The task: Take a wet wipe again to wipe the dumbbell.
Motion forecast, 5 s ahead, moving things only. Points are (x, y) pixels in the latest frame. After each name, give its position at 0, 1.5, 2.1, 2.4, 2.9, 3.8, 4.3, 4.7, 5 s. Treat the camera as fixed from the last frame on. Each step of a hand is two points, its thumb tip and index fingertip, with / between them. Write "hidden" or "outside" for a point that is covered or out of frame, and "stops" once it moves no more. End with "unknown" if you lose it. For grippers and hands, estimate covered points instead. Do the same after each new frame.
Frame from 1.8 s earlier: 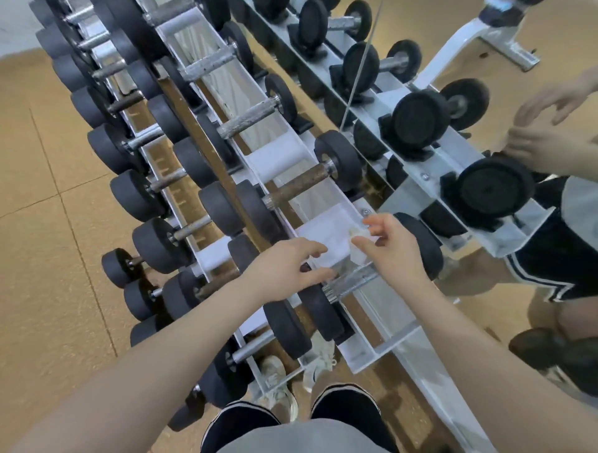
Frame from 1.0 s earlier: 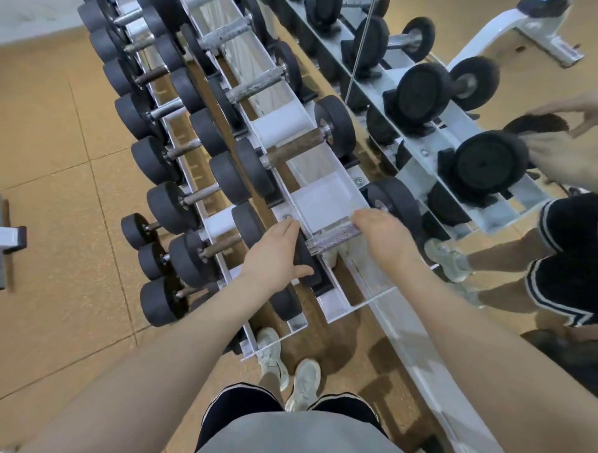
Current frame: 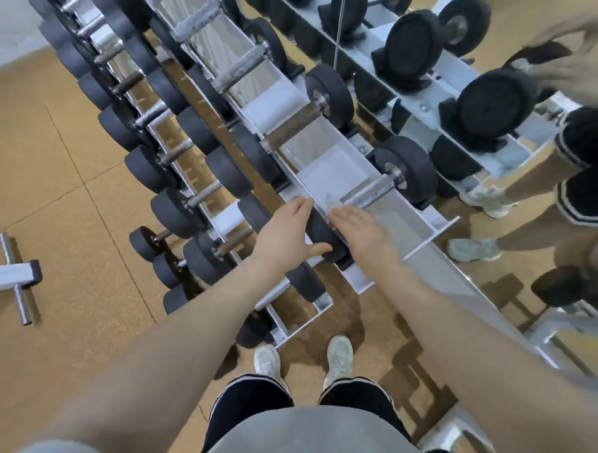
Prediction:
stained white wet wipe: (332, 203) (357, 225) (352, 225) (371, 209) (328, 207) (358, 188) (393, 209) (348, 231) (386, 204)
left hand: (332, 240)/(312, 190) (330, 230)/(314, 187) (319, 222)/(313, 192) (317, 227)/(305, 194) (316, 226)/(303, 196) (332, 223)/(314, 189) stops
right hand: (350, 244)/(337, 224) (357, 225)/(358, 216) (352, 234)/(350, 223) (372, 210)/(366, 208) (328, 218)/(322, 220) (385, 209)/(372, 204) (397, 223)/(396, 208) (351, 243)/(340, 232) (379, 207)/(383, 187)

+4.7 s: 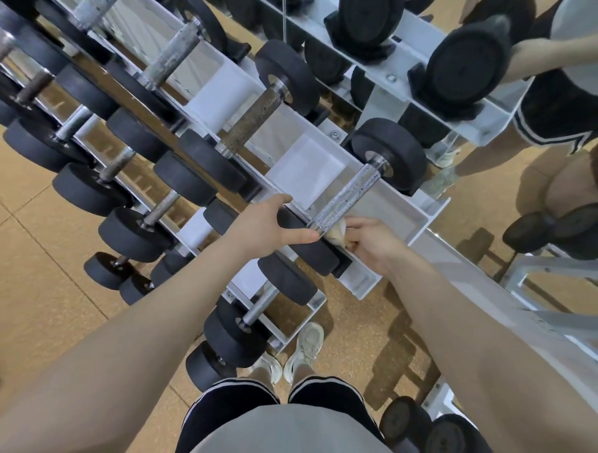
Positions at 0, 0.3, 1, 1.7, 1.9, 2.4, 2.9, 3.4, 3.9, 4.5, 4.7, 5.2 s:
stained white wet wipe: (336, 232) (372, 195) (373, 191) (362, 191) (315, 210) (319, 212) (328, 198) (330, 188) (378, 191) (357, 206) (342, 230) (359, 202)
left hand: (320, 233)/(292, 191) (322, 233)/(294, 192) (320, 232)/(296, 190) (320, 230)/(294, 194) (319, 231)/(293, 193) (320, 232)/(293, 192) (319, 234)/(292, 194) (320, 233)/(292, 192) (323, 231)/(302, 193) (319, 232)/(302, 203) stops
right hand: (343, 245)/(327, 234) (366, 200)/(365, 175) (369, 193)/(371, 181) (361, 196)/(360, 199) (324, 215)/(316, 209) (323, 227)/(317, 225) (342, 190)/(330, 188) (349, 190)/(340, 184) (369, 197)/(370, 185) (354, 200)/(361, 190) (336, 233)/(349, 222) (364, 211)/(363, 193)

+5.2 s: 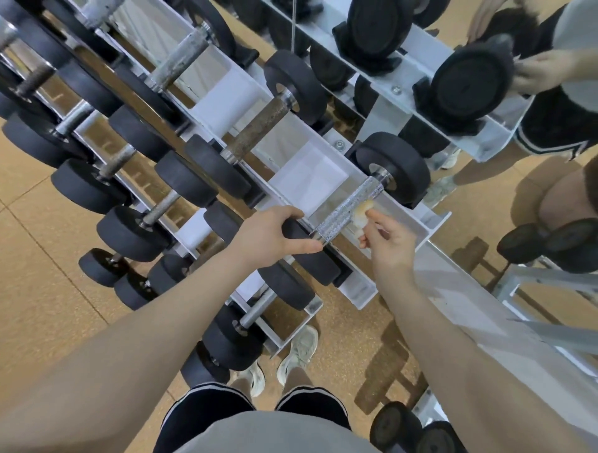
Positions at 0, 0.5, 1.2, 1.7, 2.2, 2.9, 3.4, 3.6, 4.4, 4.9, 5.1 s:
stained white wet wipe: (362, 213) (350, 202) (325, 278) (245, 398) outside outside outside outside outside outside outside
left hand: (323, 243)/(305, 210) (317, 251)/(298, 210) (284, 269)/(295, 237) (245, 399)/(232, 401) outside outside outside outside outside outside outside
right hand: (366, 222)/(366, 204) (362, 202)/(351, 193) (332, 272)/(326, 264) (281, 374)/(267, 391) outside outside outside outside outside outside outside

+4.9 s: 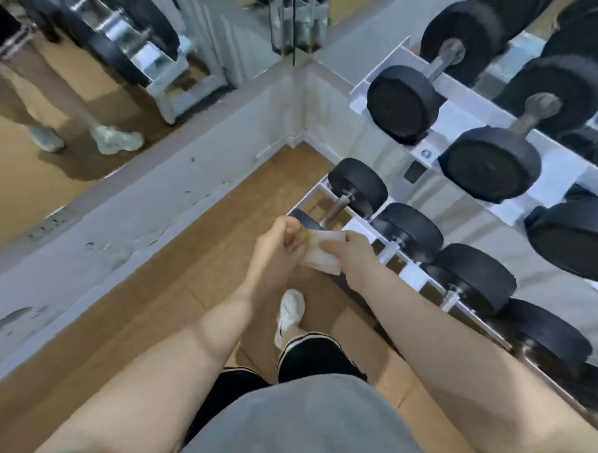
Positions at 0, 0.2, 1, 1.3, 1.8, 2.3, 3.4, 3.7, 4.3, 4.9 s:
stained white wet wipe: (321, 250) (318, 202) (343, 196) (323, 217) (348, 203) (346, 206) (339, 194) (320, 219) (320, 210) (344, 213)
left hand: (304, 240)/(302, 227) (313, 199)/(317, 178) (310, 212)/(312, 215) (307, 217)/(312, 217) stops
right hand: (324, 244)/(324, 242) (318, 194)/(309, 196) (348, 202)/(347, 197) (329, 219)/(324, 216) (345, 209)/(337, 207) (343, 211)/(343, 206) (343, 197)/(341, 194) (325, 226)/(317, 224) (321, 213)/(318, 215) (354, 212)/(347, 212)

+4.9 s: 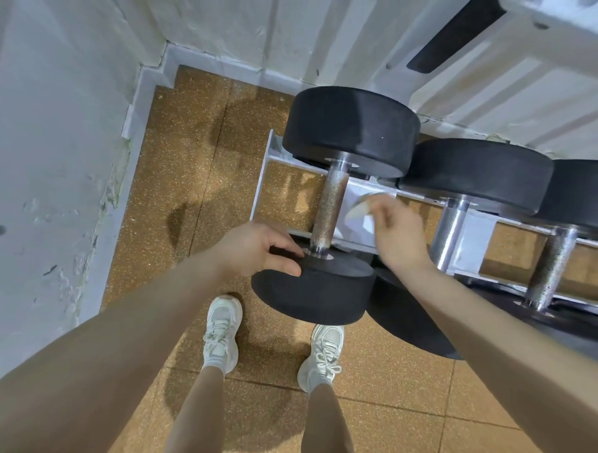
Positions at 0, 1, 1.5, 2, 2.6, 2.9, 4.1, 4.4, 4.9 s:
stained white wet wipe: (358, 211) (342, 238) (342, 239) (315, 195) (312, 204) (313, 196) (311, 221) (333, 176) (345, 181)
left hand: (300, 271)/(306, 253) (300, 269)/(308, 253) (302, 269)/(309, 252) (300, 270)/(305, 251) (299, 272)/(304, 251) (302, 272)/(305, 254) (300, 272)/(306, 253) (301, 269)/(307, 252) (318, 261)/(306, 210)
right hand: (378, 203)/(362, 205) (346, 234)/(334, 220) (350, 238)/(332, 231) (322, 210)/(304, 196) (328, 242)/(318, 228) (350, 227)/(328, 206) (324, 236)/(306, 231) (345, 187)/(331, 175) (352, 184)/(343, 177)

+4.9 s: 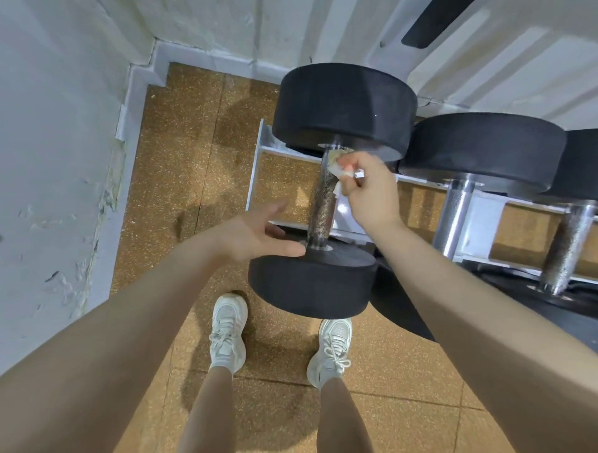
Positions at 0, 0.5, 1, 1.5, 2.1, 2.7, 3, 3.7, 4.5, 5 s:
stained white wet wipe: (340, 168) (348, 187) (341, 206) (337, 214) (307, 227) (354, 250) (494, 240) (491, 214) (437, 206) (435, 225)
left hand: (313, 253)/(301, 201) (324, 268)/(318, 206) (325, 266)/(322, 203) (313, 272)/(298, 246) (311, 269)/(293, 247) (310, 265)/(298, 242) (376, 282)/(375, 247) (465, 285)/(453, 274) (461, 299)/(442, 278) (462, 300)/(441, 279)
right hand: (348, 171)/(338, 164) (349, 201)/(353, 184) (335, 223)/(334, 212) (351, 210)/(337, 207) (319, 230)/(308, 232) (364, 240)/(347, 239) (504, 232)/(503, 230) (503, 212)/(487, 203) (459, 210)/(431, 199) (455, 230)/(421, 219)

